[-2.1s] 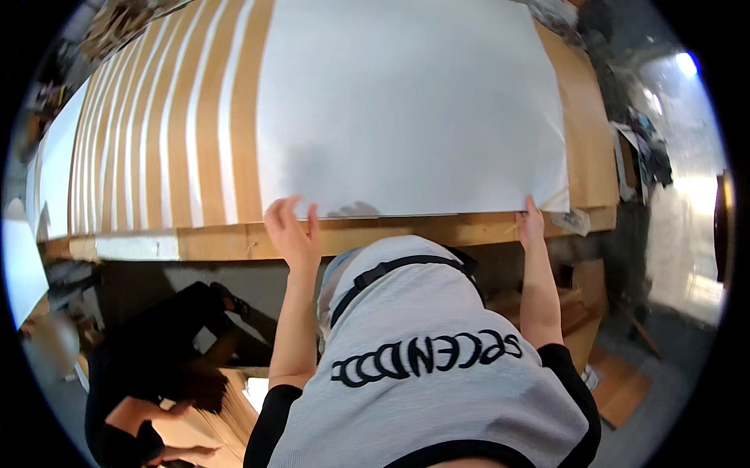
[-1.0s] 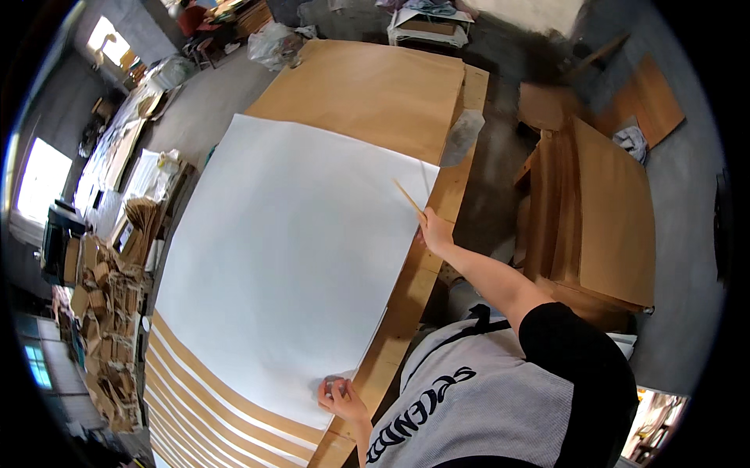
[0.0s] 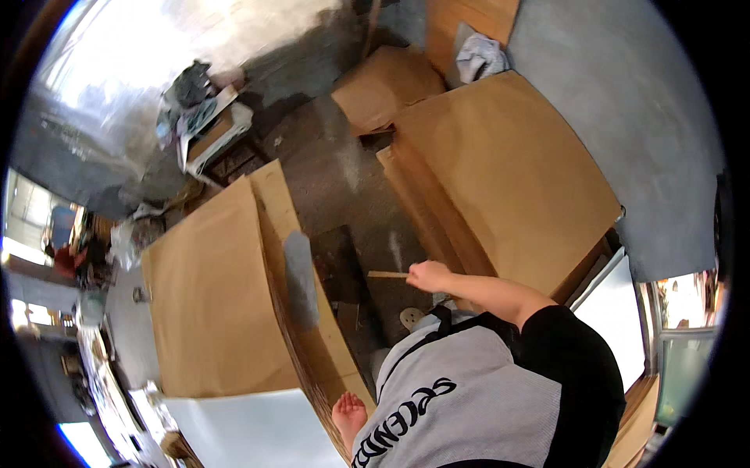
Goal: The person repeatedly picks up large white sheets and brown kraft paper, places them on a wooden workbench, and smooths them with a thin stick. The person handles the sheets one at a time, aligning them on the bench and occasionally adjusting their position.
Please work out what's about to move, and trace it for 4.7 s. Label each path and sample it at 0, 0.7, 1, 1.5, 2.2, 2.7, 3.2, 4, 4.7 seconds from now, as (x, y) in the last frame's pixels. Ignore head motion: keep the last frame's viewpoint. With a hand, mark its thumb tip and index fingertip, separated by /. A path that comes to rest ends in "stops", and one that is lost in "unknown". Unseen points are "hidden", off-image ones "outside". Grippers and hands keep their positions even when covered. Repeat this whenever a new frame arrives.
thin wooden stick: (390, 275) (481, 163) (462, 105) (471, 108) (483, 118) (474, 113) (465, 109) (488, 129) (469, 122)
left hand: (336, 399)/(342, 393) (392, 168)/(396, 172) (381, 132)/(383, 137) (395, 111)/(397, 116) (379, 120)/(380, 124) (388, 120)/(390, 123) (404, 123)/(406, 126) (384, 123)/(386, 125) (404, 122)/(406, 126)
right hand: (411, 282)/(417, 280) (489, 172)/(485, 166) (474, 117)/(468, 114) (488, 121)/(482, 118) (492, 125)/(487, 126) (483, 123)/(479, 123) (476, 124)/(472, 121) (490, 135)/(487, 134) (474, 137)/(472, 131)

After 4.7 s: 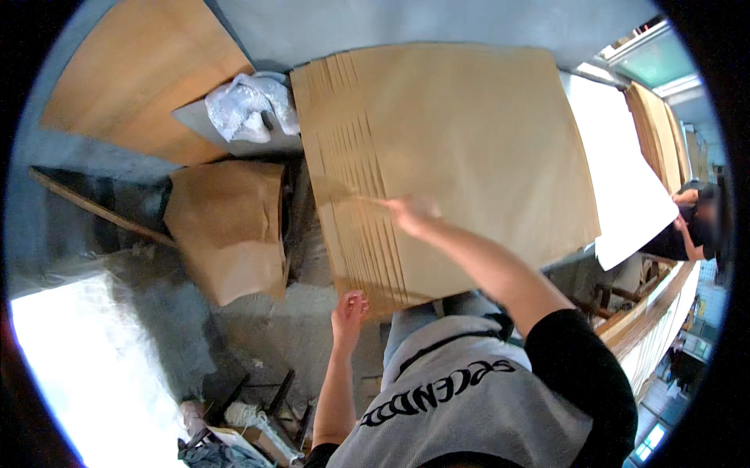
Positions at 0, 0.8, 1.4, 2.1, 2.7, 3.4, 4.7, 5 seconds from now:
thin wooden stick: (374, 200) (443, 242) (467, 241) (390, 184) (470, 198) (501, 269) (563, 233) (564, 228)
bunch of brown kraft sheets: (451, 170) (451, 170) (451, 170) (461, 167) (469, 193) (493, 189) (470, 179) (457, 177)
left hand: (356, 299)/(359, 295) (397, 303)/(402, 282) (394, 294)/(396, 275) (388, 253)/(386, 256) (388, 254)/(385, 250) (455, 263)/(458, 267) (436, 266)/(440, 272) (446, 261)/(449, 267)
right hand: (404, 210)/(388, 202) (477, 250)/(463, 243) (494, 252)/(484, 246) (418, 193)/(405, 185) (486, 216)/(481, 210) (512, 290)/(504, 292) (551, 235)/(552, 245) (552, 232)/(552, 240)

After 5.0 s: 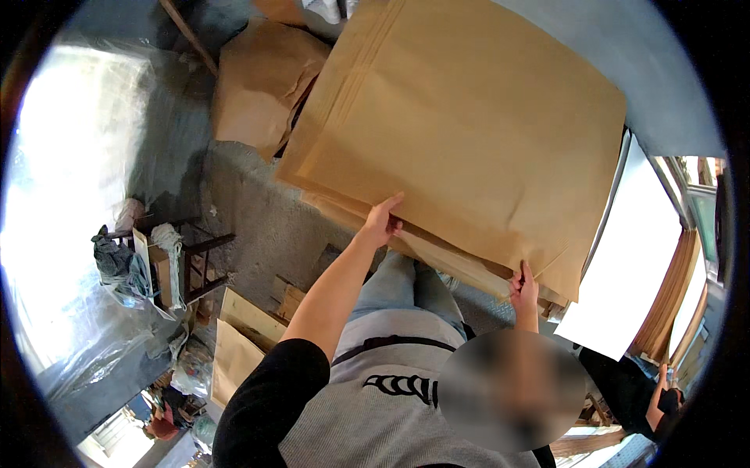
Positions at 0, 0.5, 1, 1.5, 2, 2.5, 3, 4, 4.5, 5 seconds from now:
thin wooden stick: (543, 269) (517, 301) (536, 305) (554, 310) (565, 341) (555, 194) (353, 214) (538, 305) (555, 313) (556, 318)
bunch of brown kraft sheets: (469, 135) (475, 130) (511, 165) (518, 175) (520, 172) (459, 130) (352, 106) (342, 110) (342, 131) (346, 132)
large white sheet: (627, 252) (627, 252) (627, 252) (627, 252) (629, 264) (581, 245) (493, 163) (497, 167) (478, 170) (483, 170)
left hand: (401, 193)/(402, 204) (399, 201)/(400, 211) (363, 199)/(364, 209) (352, 195)/(353, 203) (365, 205)/(366, 213) (391, 225)/(393, 230) (395, 226)/(404, 232) (363, 231)/(365, 235) (341, 223)/(348, 227) (341, 215)/(347, 219)
right hand: (528, 263)/(523, 270) (524, 277)/(520, 283) (530, 307)/(521, 309) (544, 318)/(551, 318) (580, 330)/(576, 332) (538, 215)/(537, 218) (350, 222)/(360, 215) (552, 290)/(546, 294) (557, 303)/(552, 305) (557, 307)/(552, 310)

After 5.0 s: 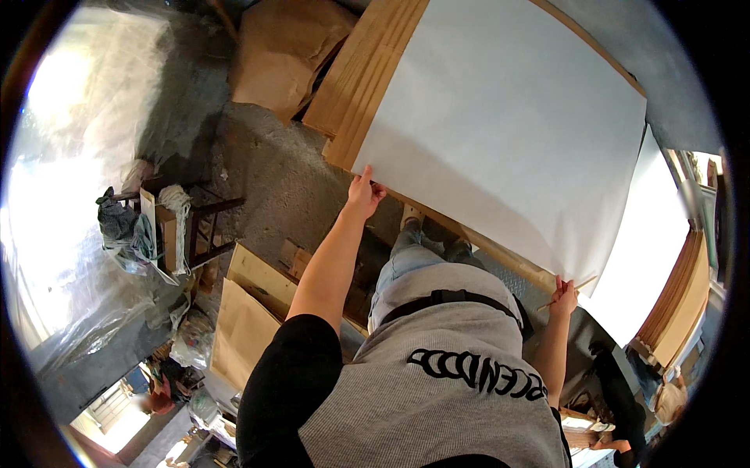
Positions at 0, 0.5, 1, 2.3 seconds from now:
thin wooden stick: (572, 291) (541, 287) (544, 275) (614, 351)
bunch of brown kraft sheets: (375, 88) (378, 57) (402, 38) (639, 302)
large white sheet: (510, 135) (529, 141) (544, 150) (644, 279)
left hand: (367, 166)/(372, 171) (361, 163)/(366, 172) (349, 156)/(353, 162) unknown
right hand: (573, 281)/(568, 283) (551, 274)/(545, 276) (540, 265)/(534, 265) (606, 341)/(598, 340)

